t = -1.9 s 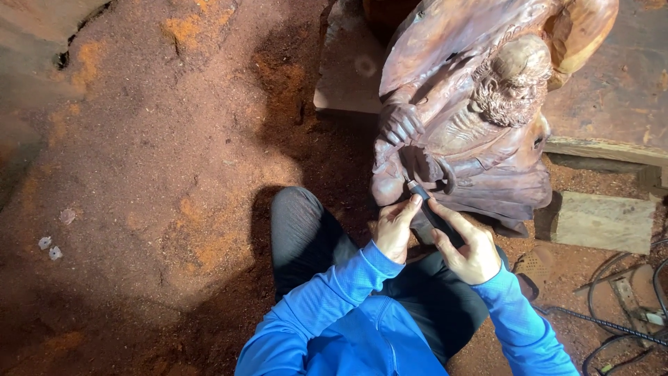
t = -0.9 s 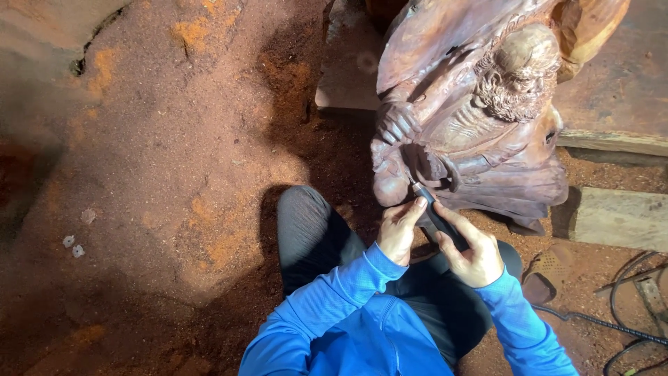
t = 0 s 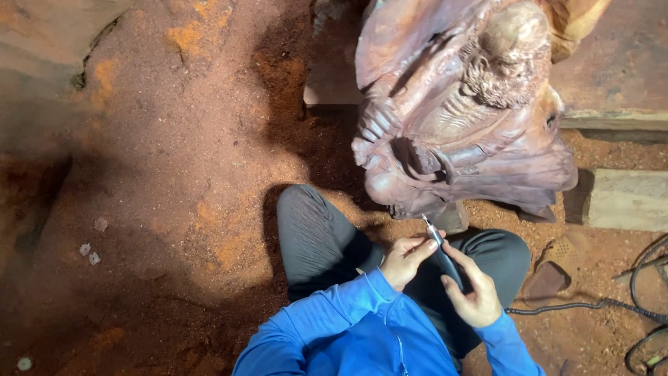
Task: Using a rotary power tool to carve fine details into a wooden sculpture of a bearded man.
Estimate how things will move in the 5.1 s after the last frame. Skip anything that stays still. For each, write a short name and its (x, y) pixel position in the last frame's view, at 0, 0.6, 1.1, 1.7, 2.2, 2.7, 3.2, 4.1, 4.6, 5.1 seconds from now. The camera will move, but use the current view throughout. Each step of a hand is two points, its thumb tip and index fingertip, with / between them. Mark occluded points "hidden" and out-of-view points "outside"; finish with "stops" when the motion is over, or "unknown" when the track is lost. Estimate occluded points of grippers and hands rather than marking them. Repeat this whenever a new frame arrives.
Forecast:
black rotary carving tool: (447, 261) (435, 213) (432, 212) (432, 211) (433, 212) (445, 226) (438, 211) (443, 215) (446, 217) (451, 223)
left hand: (433, 244)/(443, 239) (423, 189)/(432, 193) (422, 189)/(431, 194) (424, 191)/(435, 198) (425, 192)/(435, 197) (437, 208)/(444, 208) (425, 192)/(435, 196) (434, 197)/(441, 199) (440, 199)/(446, 202) (443, 208)/(448, 206)
right hand: (445, 281)/(448, 247) (433, 231)/(425, 202) (431, 228)/(424, 200) (433, 228)/(426, 203) (434, 228)/(427, 202) (443, 241)/(438, 217) (438, 226)/(429, 202) (444, 230)/(438, 208) (446, 231)/(440, 209) (449, 235)/(443, 214)

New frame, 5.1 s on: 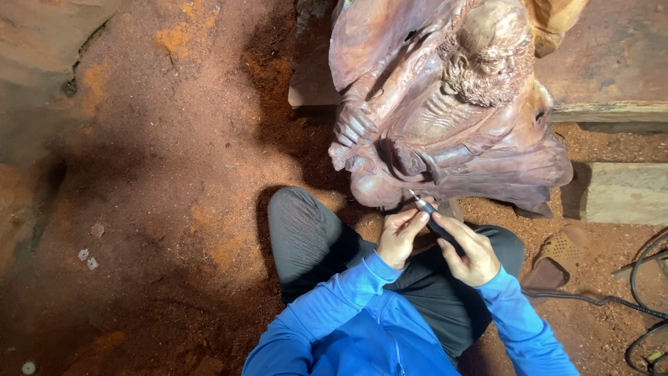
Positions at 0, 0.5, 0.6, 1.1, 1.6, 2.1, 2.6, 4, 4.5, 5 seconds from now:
black rotary carving tool: (441, 227) (431, 211) (431, 211) (437, 212) (441, 212) (442, 212) (443, 211) (449, 213) stops
left hand: (432, 211)/(438, 209) (418, 194)/(426, 193) (418, 194)/(427, 194) (426, 197)/(431, 195) (429, 197)/(434, 194) (429, 198)/(436, 196) (431, 200)/(435, 196) (436, 200)/(441, 197) stops
right hand: (440, 239)/(433, 217) (430, 224)/(420, 203) (431, 224)/(421, 203) (437, 222)/(427, 204) (441, 223)/(431, 204) (441, 222)/(433, 203) (441, 222)/(434, 204) (448, 222)/(441, 206) (450, 223)/(444, 206) (454, 223)/(448, 205)

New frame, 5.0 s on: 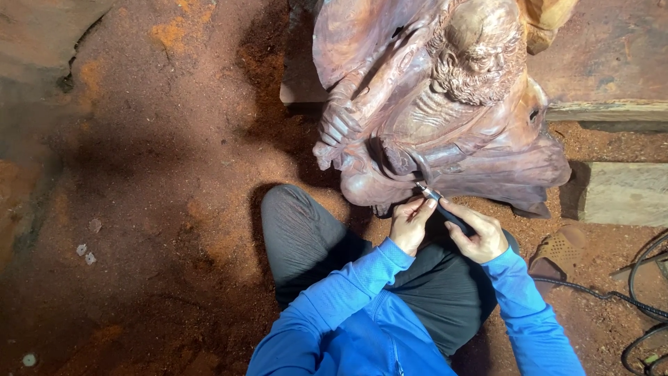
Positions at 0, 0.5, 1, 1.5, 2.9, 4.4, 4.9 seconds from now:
black rotary carving tool: (449, 213) (446, 230) (412, 214) (415, 214) (450, 212) (390, 226) (390, 224)
left hand: (435, 202)/(440, 199) (438, 214)/(440, 211) (400, 193)/(409, 190) (405, 192)/(410, 193) (437, 198)/(440, 199) (385, 196)/(395, 198) (388, 192)/(393, 198)
right hand: (449, 224)/(443, 206) (445, 241)/(440, 220) (413, 227)/(402, 203) (418, 227)/(409, 204) (447, 222)/(442, 199) (391, 244)/(394, 202) (394, 243)/(397, 202)

